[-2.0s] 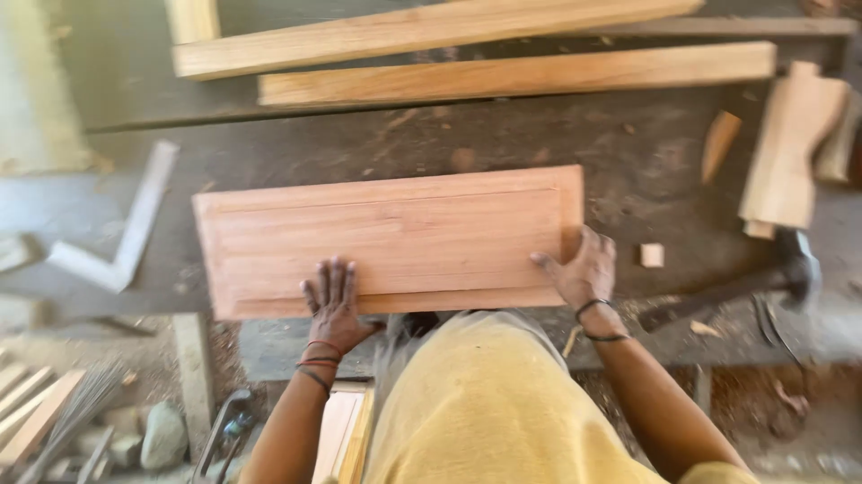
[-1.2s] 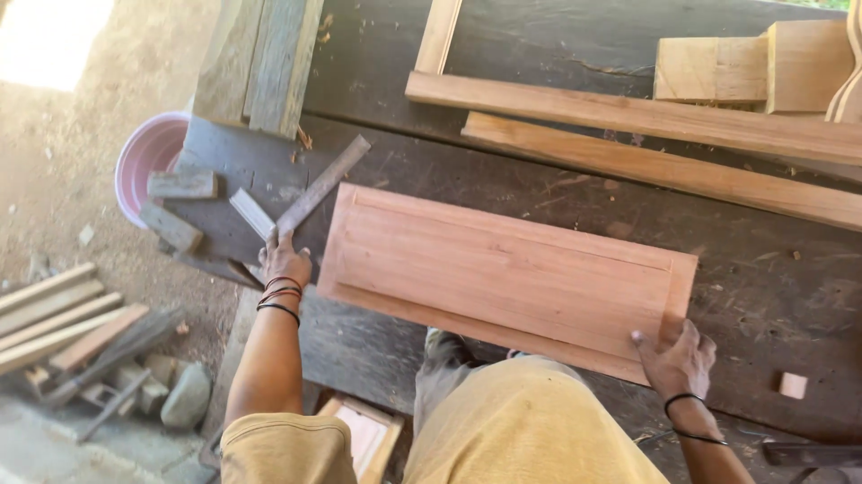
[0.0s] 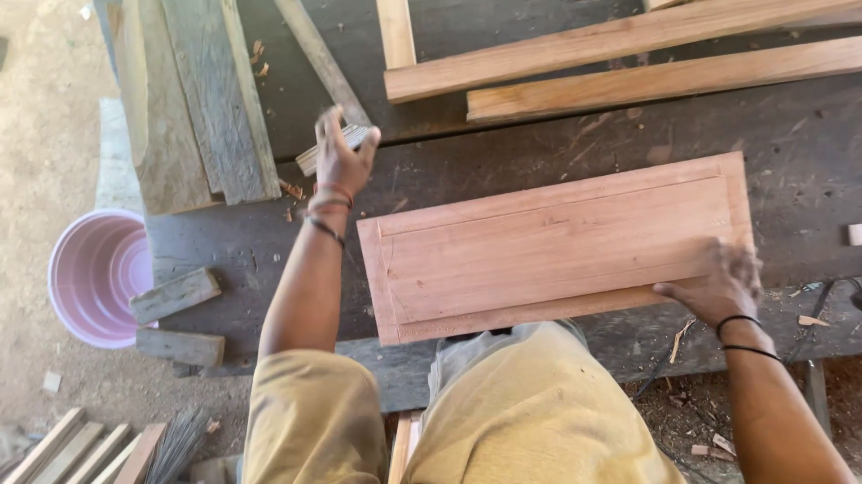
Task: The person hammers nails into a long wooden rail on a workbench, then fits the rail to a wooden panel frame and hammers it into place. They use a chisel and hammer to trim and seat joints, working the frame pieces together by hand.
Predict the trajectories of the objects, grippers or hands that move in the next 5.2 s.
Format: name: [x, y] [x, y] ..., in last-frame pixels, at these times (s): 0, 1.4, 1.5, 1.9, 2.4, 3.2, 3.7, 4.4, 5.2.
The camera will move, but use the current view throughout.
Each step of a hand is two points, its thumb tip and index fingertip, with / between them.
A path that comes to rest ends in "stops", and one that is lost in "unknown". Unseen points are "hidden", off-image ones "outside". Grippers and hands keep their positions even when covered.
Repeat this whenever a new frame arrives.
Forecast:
pinkish wooden panel: [559, 249] [410, 246] [398, 246] [443, 265] [458, 255] stops
metal try square: [343, 101] [491, 112] stops
wooden-handled chisel: outside outside outside outside outside outside outside outside [639, 308]
red-handled screwdriver: outside outside outside outside outside outside outside [846, 176] [802, 109]
right hand: [653, 294]/[722, 237] outside outside outside outside outside outside [829, 205]/[833, 180] [801, 208]/[852, 170]

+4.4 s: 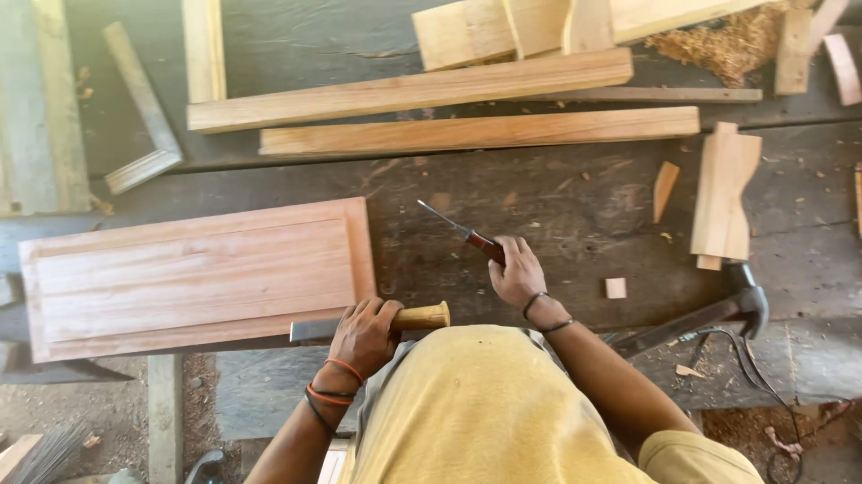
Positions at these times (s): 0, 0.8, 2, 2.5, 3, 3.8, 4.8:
wooden-handled chisel: [369, 324] [238, 338] hidden hidden hidden [167, 425] [121, 408]
red-handled screwdriver: [470, 237] [418, 175] stops
claw hammer: [707, 317] [707, 317] [636, 268] [500, 307] [398, 286] [409, 277] [424, 260]
left hand: [394, 328]/[399, 310] [279, 342]/[278, 321] unknown
right hand: [493, 261]/[497, 238] [475, 261]/[503, 231] [572, 276]/[581, 274] [477, 308]/[483, 305] [400, 297]/[418, 285] [430, 292]/[447, 277] [435, 273]/[461, 269]

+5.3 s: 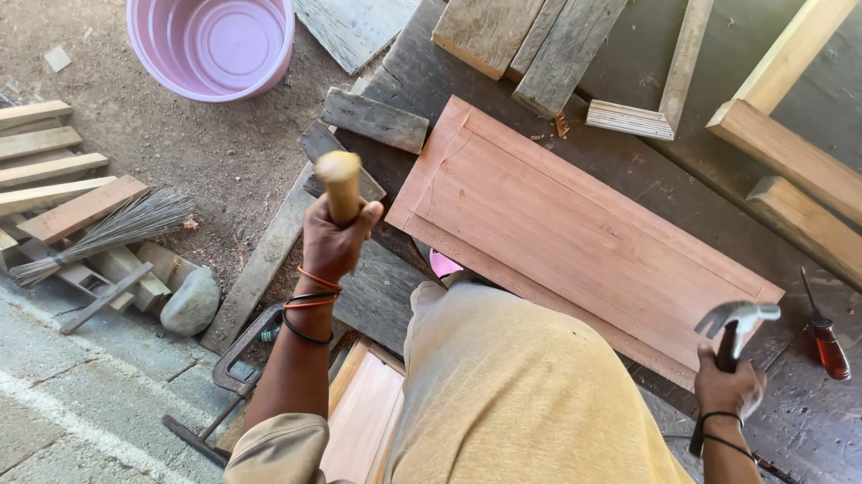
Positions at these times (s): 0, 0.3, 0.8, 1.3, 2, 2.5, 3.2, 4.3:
wooden-handled chisel: [345, 208] [362, 204] [374, 196] [359, 190] [360, 178] [361, 180] stops
claw hammer: [729, 346] [651, 282] [611, 267] stops
left hand: [379, 209]/[368, 211] [391, 199]/[384, 199] [397, 186]/[391, 190] [382, 178]/[362, 163] [362, 152]/[363, 162] [363, 154]/[363, 163] [366, 156]/[365, 165] [376, 160]/[373, 169]
right hand: [700, 347]/[718, 365] [636, 293]/[657, 294] [594, 279]/[617, 281] [588, 278]/[614, 283] [594, 279]/[616, 281] stops

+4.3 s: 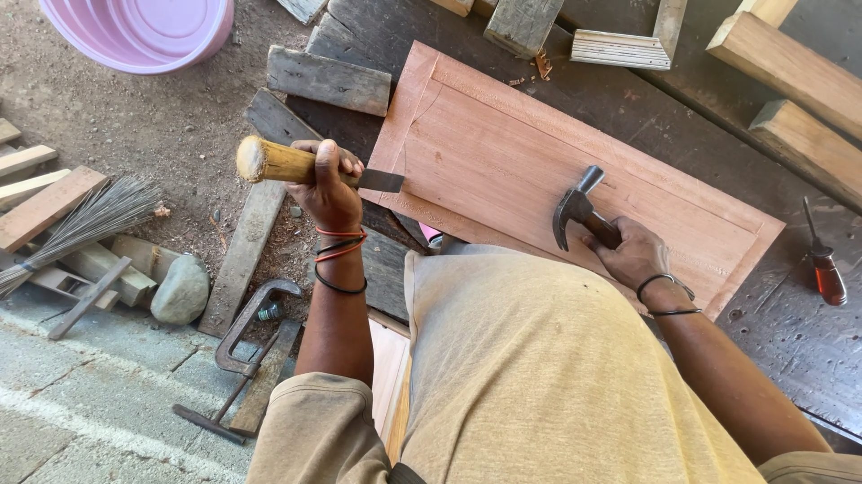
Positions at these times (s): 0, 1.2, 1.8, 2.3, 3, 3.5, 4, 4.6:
wooden-handled chisel: [322, 169] [334, 173] [336, 169] [340, 167] [321, 164] [320, 167] [327, 168] [337, 169]
claw hammer: [599, 226] [596, 224] [596, 223] [528, 163] [454, 164] [447, 162] [309, 153] [369, 139]
left hand: [329, 143]/[327, 154] [351, 146]/[345, 157] [355, 140]/[350, 152] [358, 140]/[353, 151] [365, 152]/[343, 146] [370, 155]/[374, 153] [380, 154]/[378, 153] [375, 143]/[368, 130]
right hand: [583, 242]/[605, 241] [580, 243]/[603, 242] [587, 245]/[604, 240] [529, 200]/[541, 171] [477, 210]/[473, 154] [473, 199]/[466, 136] [401, 211]/[382, 94] [417, 195]/[413, 105]

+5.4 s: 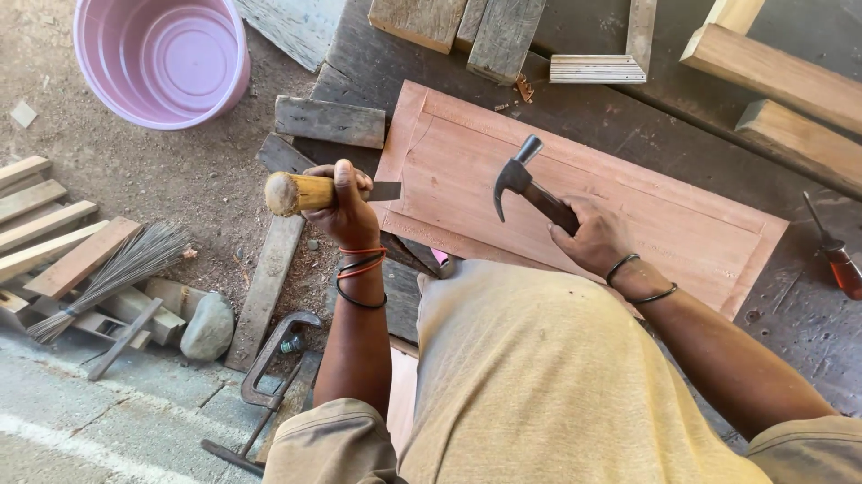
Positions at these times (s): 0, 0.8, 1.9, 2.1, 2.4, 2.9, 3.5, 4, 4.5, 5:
wooden-handled chisel: [334, 192] [329, 170] [374, 83] [374, 83] [373, 85] [375, 86] [374, 86] [369, 91] [375, 87] [382, 93]
claw hammer: [547, 203] [547, 212] [547, 220] stops
left hand: [341, 161]/[340, 172] [320, 138]/[327, 148] [387, 49]/[384, 62] [386, 50]/[384, 65] [384, 52]/[382, 68] [387, 54]/[385, 68] [385, 55]/[382, 69] [380, 61]/[376, 74] [389, 58]/[384, 70] [402, 67]/[399, 81]
right hand: [550, 228]/[558, 204] [549, 234]/[564, 211] [549, 242]/[565, 220] stops

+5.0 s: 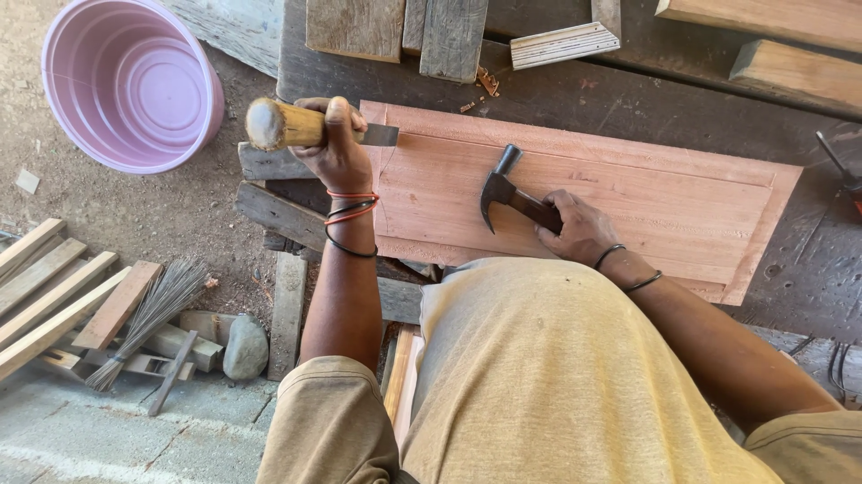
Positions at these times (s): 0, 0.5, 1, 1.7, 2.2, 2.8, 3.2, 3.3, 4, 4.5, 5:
wooden-handled chisel: [323, 129] [325, 131] [335, 136] [338, 146] [349, 139] [318, 149] [285, 211] [288, 229] [304, 246] stops
claw hammer: [532, 207] [383, 110] [340, 109] [302, 111] [403, 129] [463, 134] [551, 205] [549, 211] [539, 208] stops
left hand: [336, 98]/[337, 112] [362, 113]/[341, 99] [377, 117]/[355, 101] [378, 114]/[356, 96] [385, 113]/[364, 99] [344, 123]/[333, 127] [294, 182]/[292, 191] [295, 199]/[295, 208] [308, 219]/[306, 228] [299, 221]/[298, 229] [296, 219]/[296, 229]
right hand: [538, 229]/[550, 204] [427, 171]/[433, 85] [378, 162]/[365, 61] [363, 178]/[343, 55] [415, 173]/[414, 92] [478, 179]/[486, 118] [560, 233]/[570, 202] [558, 238]/[569, 208] [545, 234]/[560, 207] stops

